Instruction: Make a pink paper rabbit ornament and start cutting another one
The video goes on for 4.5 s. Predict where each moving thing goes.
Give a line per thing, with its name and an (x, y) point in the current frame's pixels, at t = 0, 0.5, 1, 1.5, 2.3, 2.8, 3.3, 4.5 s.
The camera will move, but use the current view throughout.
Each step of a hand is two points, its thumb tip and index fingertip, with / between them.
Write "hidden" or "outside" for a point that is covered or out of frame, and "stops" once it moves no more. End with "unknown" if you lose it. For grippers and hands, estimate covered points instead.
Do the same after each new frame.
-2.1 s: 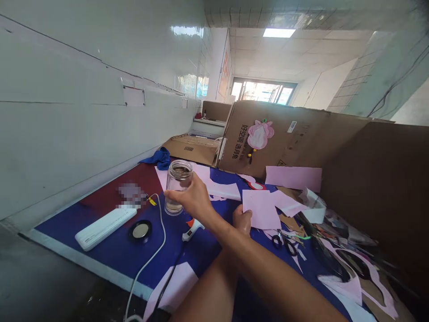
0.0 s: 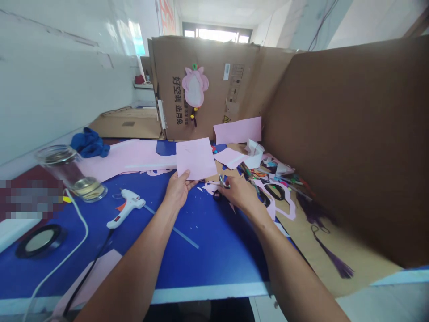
black-handled scissors: (221, 185) (219, 183) (203, 188) (201, 188) (229, 167) (227, 171) stops
right hand: (221, 186)/(225, 186) (221, 190)/(222, 185) (206, 190)/(200, 185) (194, 190)/(197, 183) (221, 167)/(225, 162) (221, 172)/(226, 162) stops

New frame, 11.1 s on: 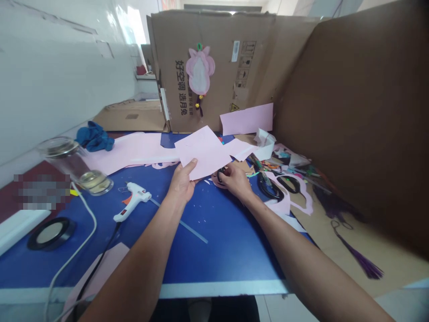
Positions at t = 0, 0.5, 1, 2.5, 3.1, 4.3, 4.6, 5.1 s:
square pink paper sheet: (202, 153) (212, 159) (213, 156) (206, 156) (211, 157) stops
black-handled scissors: (222, 173) (222, 183) hidden (222, 177) (225, 176) stops
left hand: (198, 159)/(195, 151) (206, 163)/(204, 157) (208, 162)/(207, 158) (203, 162)/(200, 154) (207, 164)/(205, 157) (207, 166)/(207, 161) (206, 165)/(207, 159) (208, 165)/(207, 158)

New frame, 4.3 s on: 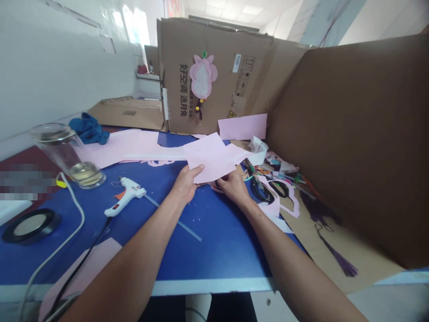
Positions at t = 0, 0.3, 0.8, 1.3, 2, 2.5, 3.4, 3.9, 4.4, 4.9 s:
right hand: (219, 179)/(220, 184) (219, 179)/(222, 183) (219, 180)/(223, 184) (219, 179)/(216, 177) (218, 180)/(213, 171) stops

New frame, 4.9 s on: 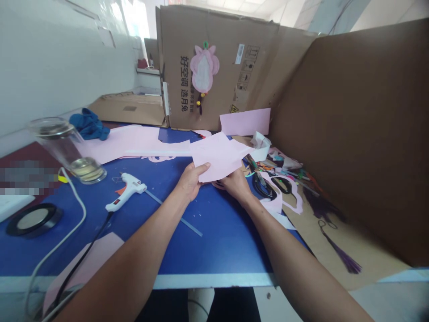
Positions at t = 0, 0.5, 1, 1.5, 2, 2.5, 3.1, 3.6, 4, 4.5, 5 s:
square pink paper sheet: (216, 157) (216, 157) (216, 158) (213, 154) (196, 146) (195, 147) (194, 147) (177, 139) (172, 138) (180, 141) (213, 157)
black-handled scissors: (222, 182) (222, 181) (222, 181) (221, 178) (220, 169) (228, 160) (244, 156) (231, 162) (215, 178) (209, 191) (212, 195)
left hand: (211, 164)/(212, 158) (211, 164)/(212, 158) (211, 164)/(212, 158) (208, 161)/(208, 154) (192, 154)/(191, 145) (191, 155)/(189, 145) (190, 154)/(188, 146) (174, 148)/(171, 143) (169, 147)/(167, 141) (176, 149)/(173, 142) (208, 165)/(208, 159)
right hand: (218, 175)/(214, 166) (218, 175)/(213, 166) (219, 176)/(215, 166) (219, 175)/(216, 174) (217, 173)/(215, 165) (226, 168)/(224, 160) (238, 156)/(238, 152) (229, 167)/(226, 160) (221, 184)/(212, 178) (214, 195)/(209, 190) (241, 147)/(232, 156)

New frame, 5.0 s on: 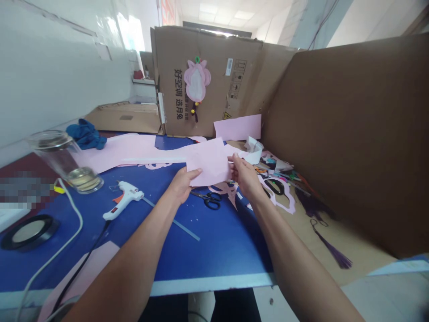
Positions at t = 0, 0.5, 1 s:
right hand: (234, 153)/(227, 161) (223, 164)/(225, 164) (222, 164)/(225, 166)

